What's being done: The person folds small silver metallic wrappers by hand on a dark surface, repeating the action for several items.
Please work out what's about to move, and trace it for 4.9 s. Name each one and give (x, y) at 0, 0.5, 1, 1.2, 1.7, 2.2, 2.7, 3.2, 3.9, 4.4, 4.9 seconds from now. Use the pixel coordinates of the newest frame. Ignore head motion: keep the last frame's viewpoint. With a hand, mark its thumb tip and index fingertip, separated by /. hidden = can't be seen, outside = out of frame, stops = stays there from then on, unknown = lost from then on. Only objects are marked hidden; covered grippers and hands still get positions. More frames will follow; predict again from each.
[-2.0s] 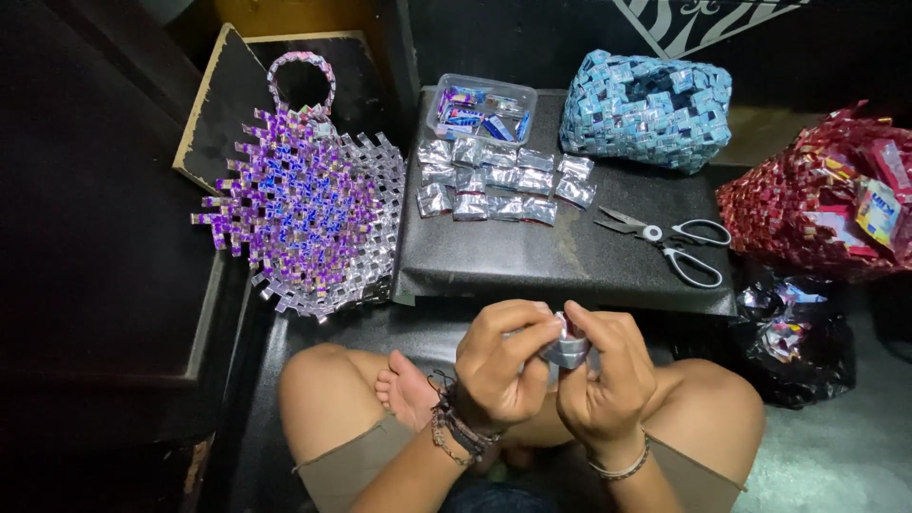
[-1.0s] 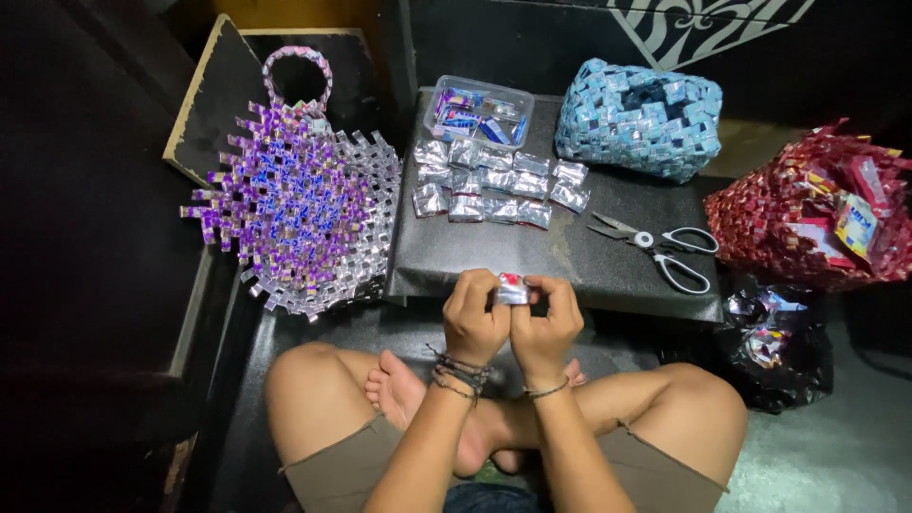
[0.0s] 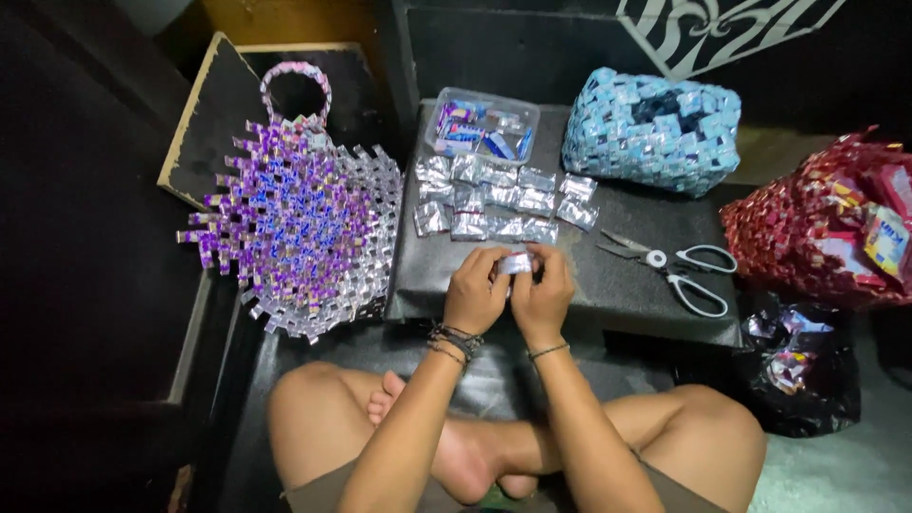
small silver foil wrapper: (516, 264) (513, 262) (510, 269) (513, 268) (510, 265) (508, 262) (510, 285) (508, 281) (511, 279) (507, 278) (509, 270)
left hand: (503, 269)/(508, 254) (496, 263)/(504, 255) (497, 274)/(507, 256) (496, 272)/(511, 251) (494, 264)/(499, 263) (489, 263)/(494, 246) (495, 267)/(512, 269) (495, 266)/(507, 270) (490, 268)/(502, 272) (490, 263)/(500, 267) (488, 266)/(497, 265)
right hand: (529, 262)/(528, 250) (526, 267)/(524, 254) (521, 273)/(517, 252) (524, 272)/(517, 255) (526, 270)/(521, 265) (519, 276)/(519, 246) (528, 285)/(524, 289) (521, 288)/(521, 287) (523, 276)/(529, 293) (513, 299)/(523, 274) (522, 273)/(528, 258)

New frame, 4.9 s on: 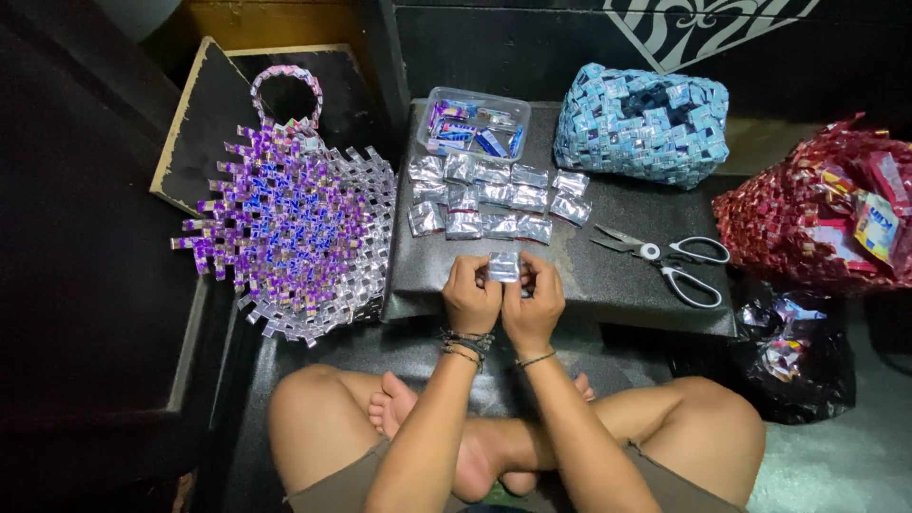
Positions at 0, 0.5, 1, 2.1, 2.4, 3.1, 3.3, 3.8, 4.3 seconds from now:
small silver foil wrapper: (503, 266) (505, 271) (504, 284) (513, 351) (522, 334) (528, 339) (528, 339) (537, 338) (525, 322)
left hand: (482, 263)/(490, 262) (484, 267)/(495, 257) (489, 273)/(497, 273) (506, 366)/(493, 351) (509, 332)/(500, 341) (508, 325)/(514, 329) (514, 329)/(514, 328) (522, 327)/(524, 315) (515, 321)/(519, 299)
right hand: (516, 269)/(521, 254) (521, 273)/(516, 261) (519, 280)/(514, 274) (533, 353)/(545, 357) (538, 344)/(542, 348) (549, 337)/(557, 351) (548, 340)/(552, 352) (555, 339)/(554, 348) (546, 338)/(547, 339)

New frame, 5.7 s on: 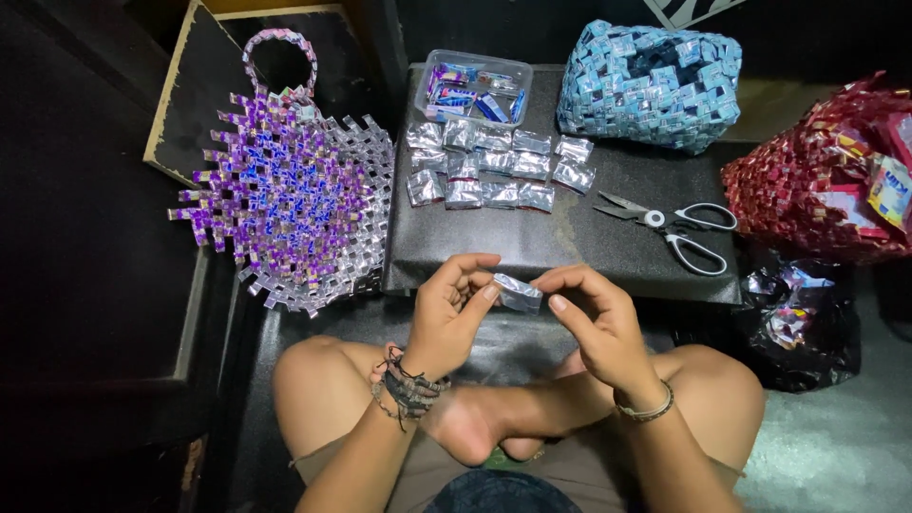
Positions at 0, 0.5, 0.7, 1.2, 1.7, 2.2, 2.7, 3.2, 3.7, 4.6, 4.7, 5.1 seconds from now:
small silver foil wrapper: (517, 294) (512, 314) (514, 316) (514, 300) (509, 301) (513, 305) (511, 300) (503, 298) (502, 302) (502, 306) (500, 299) (506, 308)
left hand: (494, 287)/(499, 257) (495, 299)/(502, 269) (494, 296)/(501, 269) (499, 309)/(500, 304) (495, 302)/(501, 308) (505, 305)/(505, 306) (485, 292)/(490, 296) (499, 296)/(511, 314) (494, 292)/(508, 311) (494, 296)/(504, 312) (488, 293)/(499, 307) (494, 297)/(507, 310)
right hand: (550, 300)/(538, 293) (534, 330)/(526, 325) (530, 326)/(529, 331) (538, 312)/(530, 300) (523, 306)/(520, 297) (519, 302)/(521, 309) (529, 309)/(528, 292) (525, 303)/(524, 299) (536, 296)/(516, 304) (533, 300)/(517, 320) (546, 302)/(518, 299) (524, 320)/(515, 320)

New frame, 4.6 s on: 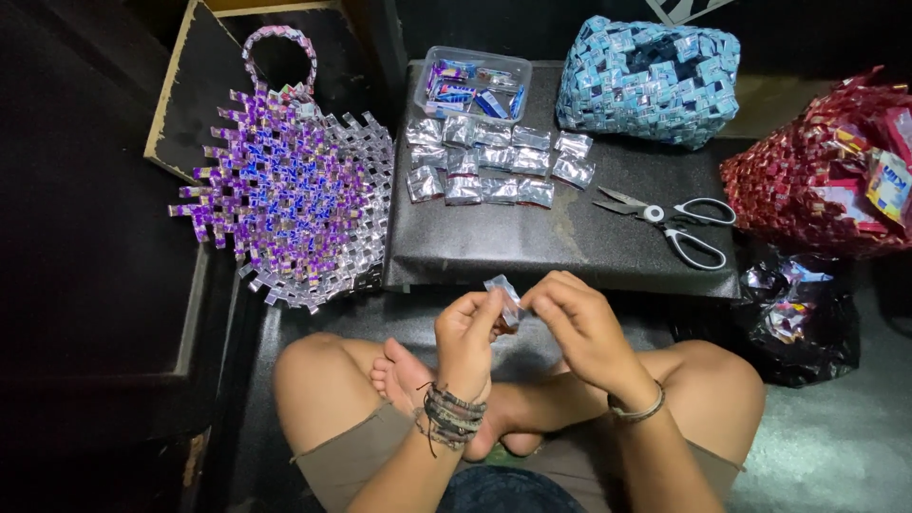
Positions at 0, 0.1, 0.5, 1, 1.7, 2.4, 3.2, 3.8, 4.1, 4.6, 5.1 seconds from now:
small silver foil wrapper: (506, 299) (503, 293) (509, 302) (513, 308) (521, 298) (516, 305) (520, 307) stops
left hand: (497, 290)/(507, 306) (491, 287)/(502, 301) (498, 291)/(510, 305) (501, 289)/(513, 307) (513, 300)/(513, 300) (510, 303)/(513, 306) (515, 310)/(519, 310) (519, 318)/(522, 316) (520, 319)/(518, 317) (517, 320)/(517, 320) (524, 316)/(521, 310)
right hand: (537, 293)/(521, 313) (550, 295)/(522, 293) (528, 314)/(519, 313) (524, 314)/(512, 299) (535, 298)/(528, 298) (525, 303)/(520, 295) (530, 309)/(526, 302) (523, 318)/(527, 318) (534, 311)/(541, 328) (526, 320)/(528, 318) (525, 326)/(531, 311)

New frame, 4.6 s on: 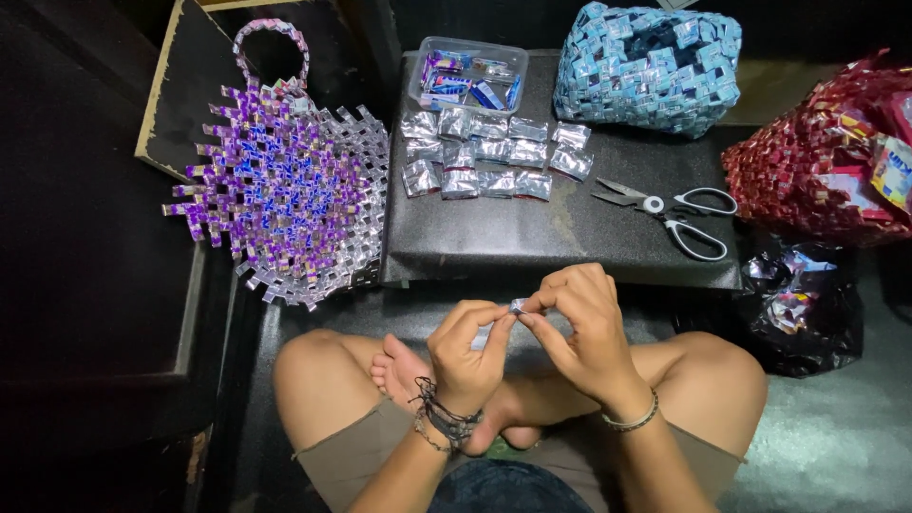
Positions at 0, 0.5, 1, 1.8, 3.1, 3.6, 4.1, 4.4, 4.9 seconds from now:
left hand: (511, 312)/(510, 312) (519, 307)/(516, 301) (506, 294)/(509, 295) (488, 289)/(504, 295) (498, 292)/(506, 307) (507, 294)/(517, 304) (494, 295)/(507, 300) stops
right hand: (520, 312)/(521, 310) (520, 318)/(525, 303) (528, 299)/(532, 288) (531, 298)/(540, 278) (526, 291)/(523, 298) (509, 300)/(509, 301) (534, 297)/(527, 302) (538, 308)/(532, 307) (538, 306)/(529, 303)

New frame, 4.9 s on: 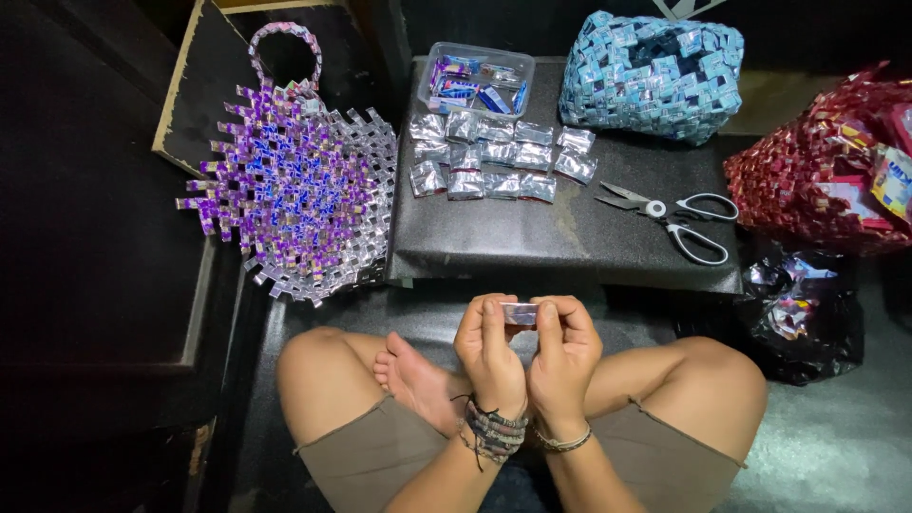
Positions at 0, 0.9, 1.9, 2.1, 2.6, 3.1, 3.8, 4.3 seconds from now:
small silver foil wrapper: (520, 313) (522, 308) (528, 282) (525, 265) (521, 215) (517, 211) (518, 221) (518, 226)
left hand: (498, 304)/(517, 301) (517, 305)/(517, 303) (521, 292)/(514, 286) (514, 272)/(507, 267) (502, 215)/(507, 205) (512, 218)/(511, 199) (506, 222)/(509, 212) (500, 225)/(509, 217)
right hand: (544, 310)/(535, 308) (544, 308)/(546, 289) (530, 286)/(528, 277) (527, 269)/(526, 265) (538, 213)/(530, 206) (529, 213)/(526, 211) (530, 219)/(523, 213) (539, 226)/(532, 218)

